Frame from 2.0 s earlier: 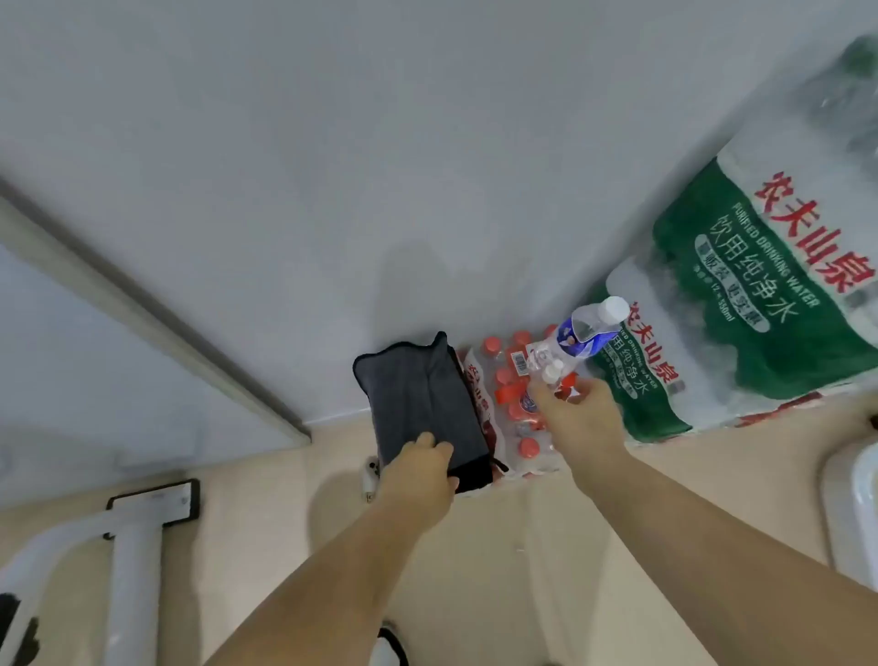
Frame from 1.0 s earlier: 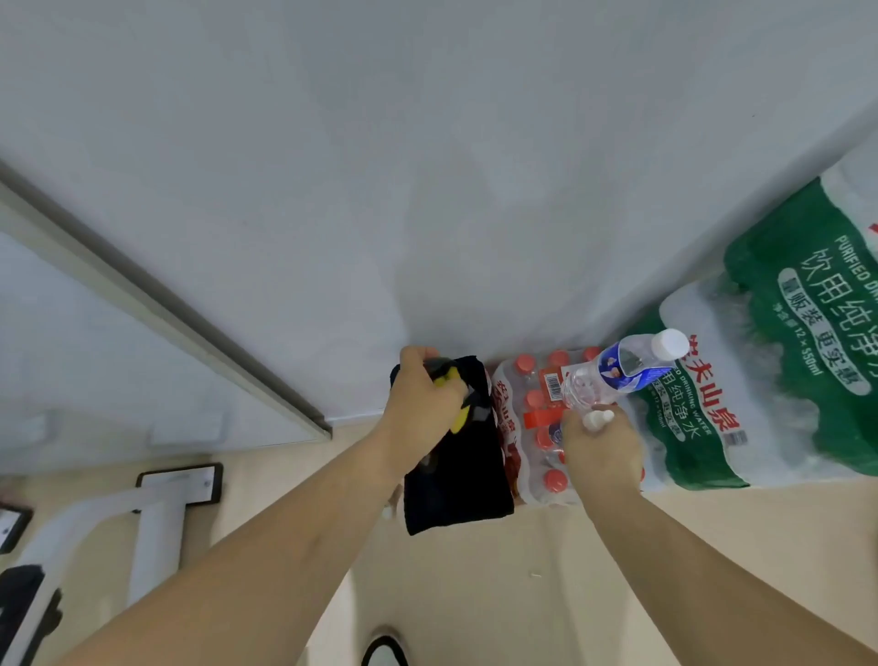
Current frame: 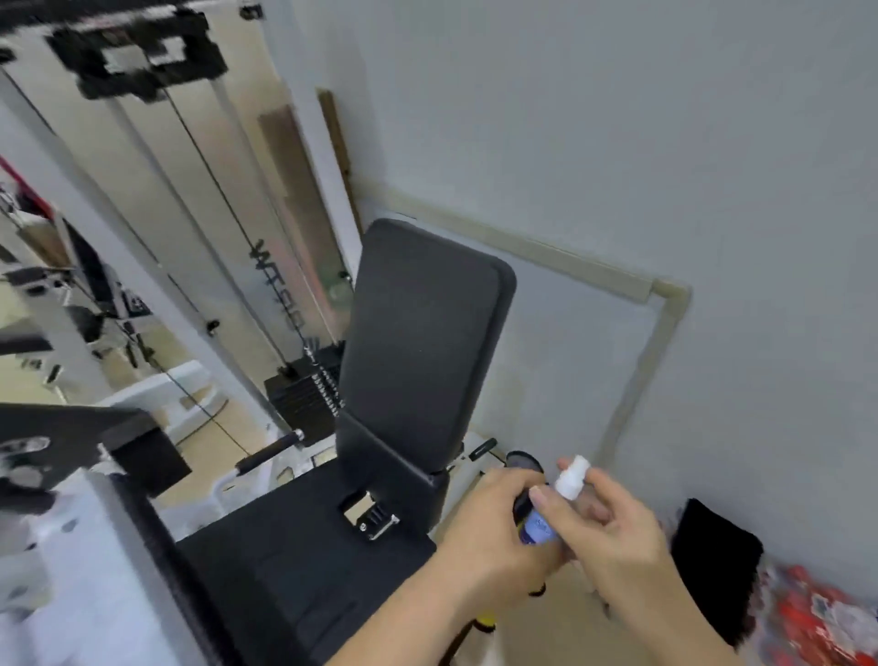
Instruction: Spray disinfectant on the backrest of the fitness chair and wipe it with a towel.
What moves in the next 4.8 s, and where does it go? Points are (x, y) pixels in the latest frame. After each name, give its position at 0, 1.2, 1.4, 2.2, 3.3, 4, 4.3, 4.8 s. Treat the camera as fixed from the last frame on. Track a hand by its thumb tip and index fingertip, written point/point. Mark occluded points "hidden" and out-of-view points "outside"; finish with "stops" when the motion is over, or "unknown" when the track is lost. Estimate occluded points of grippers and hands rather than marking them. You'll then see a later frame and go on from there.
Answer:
gray and yellow towel: (519, 481) (388, 379) (368, 366) (373, 355) (375, 346) (383, 281) (411, 301) (422, 319)
small spray bottle with blue label: (551, 505) (444, 322) (429, 322) (416, 342) (417, 331) (458, 314) (449, 314) (434, 315)
left hand: (572, 542)/(578, 499) (384, 347)/(367, 307) (385, 341)/(359, 329) (355, 300)/(362, 320) (359, 305)/(355, 328) (406, 254)/(383, 243) (429, 307)/(435, 280) (432, 323)/(433, 288)
right hand: (536, 500)/(548, 476) (441, 263)/(415, 304) (423, 267)/(406, 312) (425, 285)/(405, 324) (439, 277)/(413, 314) (463, 258)/(448, 302) (457, 258)/(436, 302) (439, 255)/(422, 305)

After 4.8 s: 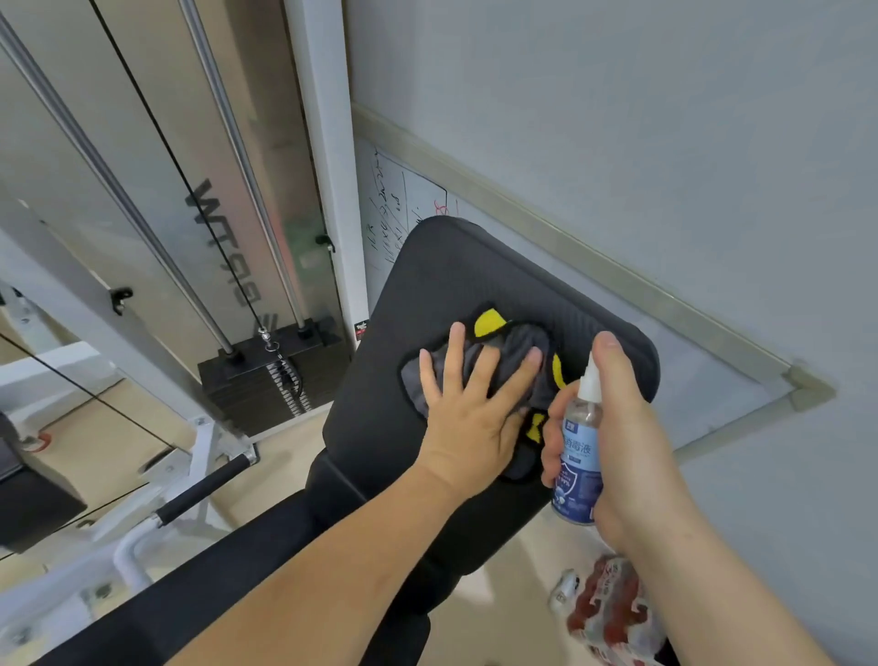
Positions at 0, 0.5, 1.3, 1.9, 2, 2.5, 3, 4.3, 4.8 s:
gray and yellow towel: (487, 378) (494, 418) (486, 266) (558, 301) (555, 285) (584, 312) (595, 346) (426, 255) (444, 225)
small spray bottle with blue label: (579, 450) (598, 480) (698, 408) (741, 421) (731, 426) (754, 424) (757, 413) (595, 261) (624, 262)
left hand: (515, 401)/(527, 349) (531, 465)/(543, 432) (551, 237)/(529, 260) (573, 275)/(560, 271) (555, 265)/(542, 259) (648, 327)/(626, 310) (620, 324)/(602, 316) (415, 210)/(423, 244) (518, 233)/(506, 254)
right hand: (593, 336)/(554, 422) (611, 364)/(569, 450) (650, 302)/(657, 390) (662, 334)/(710, 412) (657, 343)/(707, 419) (695, 316)/(723, 413) (697, 307)/(721, 399) (521, 216)/(571, 260) (547, 175)/(593, 263)

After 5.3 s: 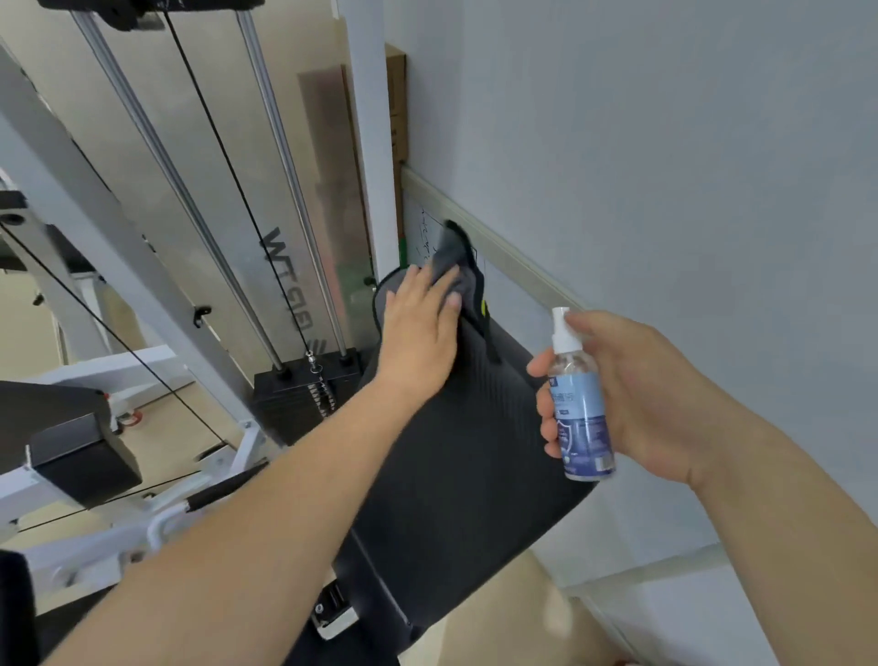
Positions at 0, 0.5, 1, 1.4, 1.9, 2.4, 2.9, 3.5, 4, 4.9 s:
gray and yellow towel: (442, 286) (437, 327) (424, 344) (367, 390) (362, 503) (334, 501) (379, 456) (383, 502) (301, 582) (289, 576)
small spray bottle with blue label: (579, 405) (522, 464) (482, 516) (416, 543) (396, 542) (394, 584) (468, 649) outside outside outside
left hand: (450, 298)/(455, 278) (446, 337)/(437, 305) (433, 378)/(434, 340) (370, 415)/(370, 388) (379, 520)/(395, 527) (359, 514)/(376, 529) (409, 502)/(399, 481) (415, 543)/(416, 546) (306, 584)/(328, 594) (299, 576)/(314, 586)
right hand: (551, 322)/(531, 381) (511, 374)/(493, 417) (489, 410)/(457, 492) (425, 456)/(404, 520) (410, 458)/(382, 517) (397, 499)/(381, 566) (463, 542)/(447, 627) (474, 583)/outside (372, 585)/(363, 652) (367, 597)/(342, 648)

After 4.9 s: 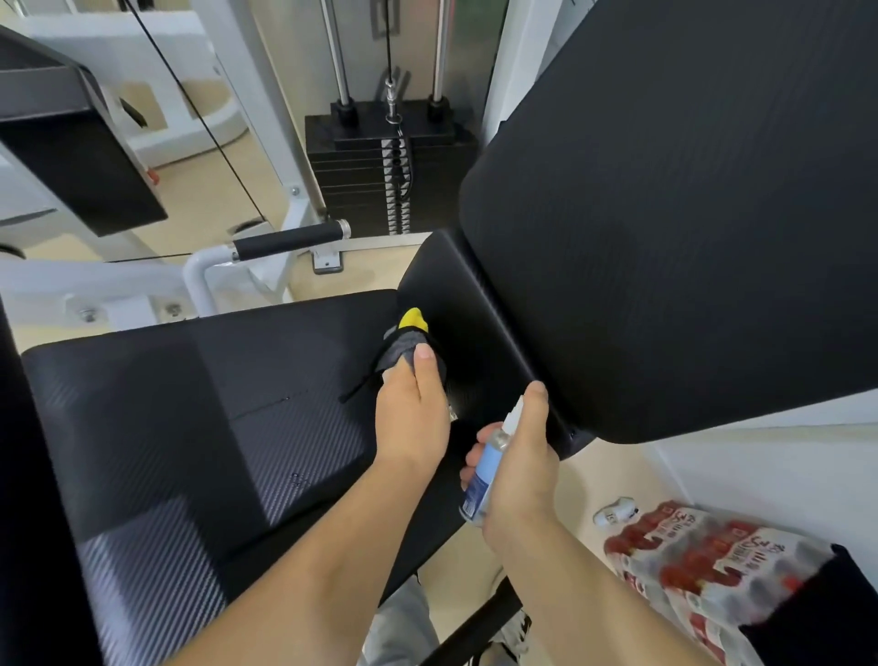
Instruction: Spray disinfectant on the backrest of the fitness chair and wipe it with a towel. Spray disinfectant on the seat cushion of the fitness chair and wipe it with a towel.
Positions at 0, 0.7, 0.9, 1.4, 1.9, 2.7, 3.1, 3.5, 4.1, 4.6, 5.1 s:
gray and yellow towel: (406, 346) (422, 307) (488, 413) (438, 376) (429, 335) (320, 638) (288, 630) (227, 642) (248, 429) (212, 612) (276, 509)
small spray bottle with blue label: (491, 467) (560, 501) (591, 534) (568, 479) (538, 418) (364, 480) (355, 474) (374, 491) (446, 469) (410, 518) (406, 460)
left hand: (422, 348)/(440, 365) (444, 322)/(419, 327) (536, 424)/(527, 423) (464, 372)/(486, 385) (458, 334)/(462, 349) (262, 581)/(309, 601) (236, 580)/(281, 625) (138, 627)/(195, 612) (303, 430)/(281, 400) (268, 625)/(247, 608) (345, 514)/(328, 477)
right hand: (521, 390)/(479, 444) (560, 401)/(546, 479) (575, 422)/(559, 518) (564, 388)/(534, 468) (529, 310)/(503, 407) (302, 444)/(339, 478) (295, 445)/(332, 473) (309, 437)/(354, 492) (391, 414)/(422, 460) (348, 465)/(389, 511) (337, 406)/(380, 463)

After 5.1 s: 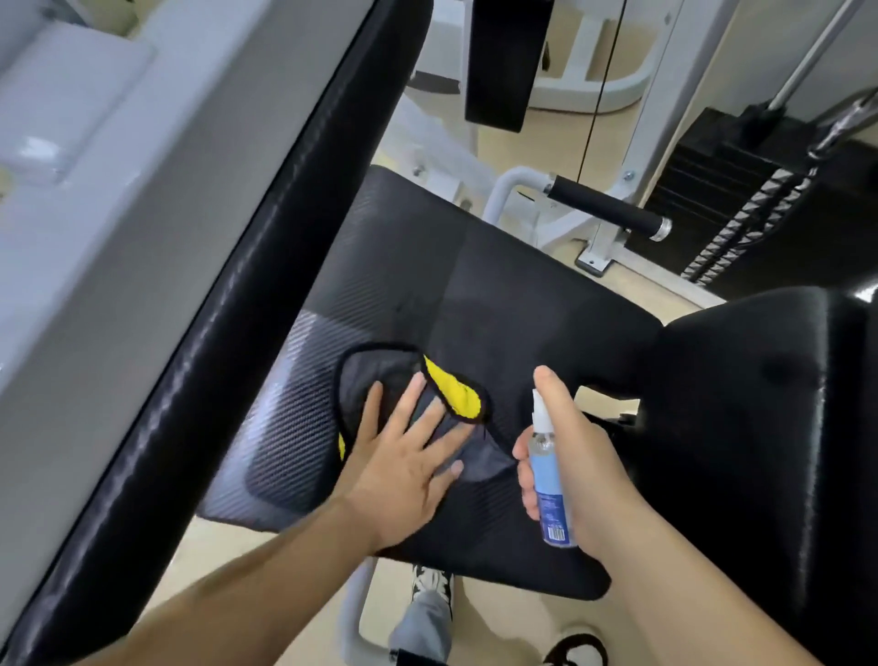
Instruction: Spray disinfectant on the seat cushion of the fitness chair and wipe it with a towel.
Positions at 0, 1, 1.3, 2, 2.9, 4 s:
gray and yellow towel: (412, 405) (439, 267) (432, 218) (377, 283) (511, 534) (503, 492)
small spray bottle with blue label: (549, 478) (563, 360) (573, 386) (573, 425) (565, 576) outside
left hand: (452, 463)/(464, 421) (483, 305)/(483, 267) (497, 237)/(486, 203) (413, 310)/(393, 279) (483, 579)/(522, 551) (477, 523)/(509, 499)
right hand: (532, 371)/(522, 456) (566, 271)/(537, 337) (589, 299)/(553, 361) (586, 329)/(555, 395) (568, 467)/(536, 542) (579, 561)/(553, 643)

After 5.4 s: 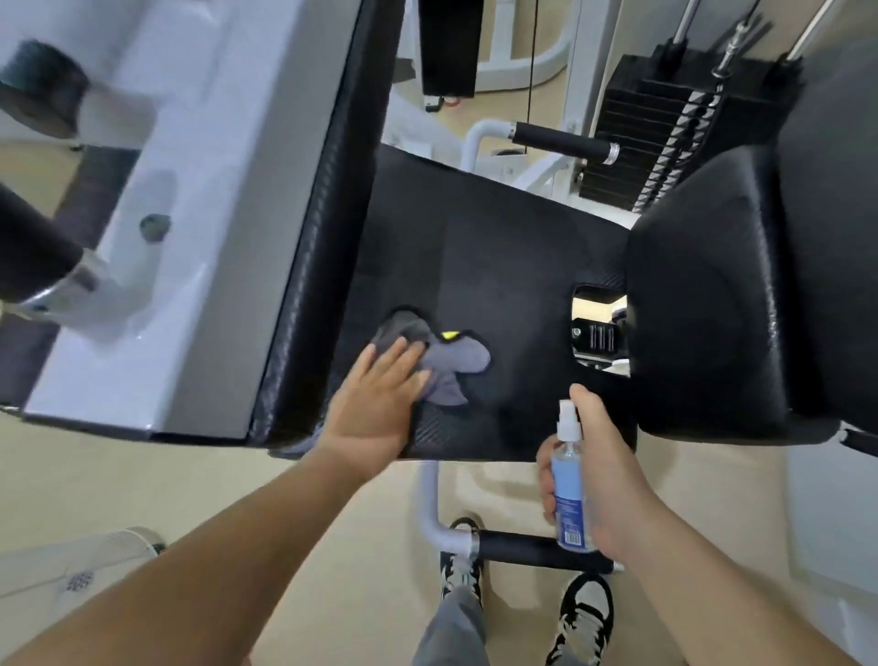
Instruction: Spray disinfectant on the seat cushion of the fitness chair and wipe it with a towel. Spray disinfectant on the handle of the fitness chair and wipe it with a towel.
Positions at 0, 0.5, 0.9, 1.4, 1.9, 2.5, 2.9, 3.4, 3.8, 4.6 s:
gray and yellow towel: (428, 360) (406, 378) (457, 502) (459, 501) (461, 510) (535, 554) (548, 533) (504, 536) (483, 540) (512, 189)
small spray bottle with blue label: (569, 483) (542, 518) (554, 660) (529, 630) (556, 641) outside outside outside outside (658, 175)
left hand: (409, 392)/(418, 367) (395, 416)/(410, 398) (449, 494)/(447, 490) (433, 492)/(432, 496) (457, 515)/(457, 518) (525, 569)/(513, 524) (591, 574)/(614, 536) (517, 553)/(511, 526) (472, 545)/(491, 522) (509, 139)/(500, 174)
right hand: (563, 394)/(559, 463) (523, 410)/(528, 499) (533, 541)/(536, 631) (525, 536)/(516, 602) (577, 534)/(547, 615) (690, 617)/outside (656, 591)/(626, 664) (638, 553)/(610, 644) (701, 549)/outside (648, 80)/(632, 160)

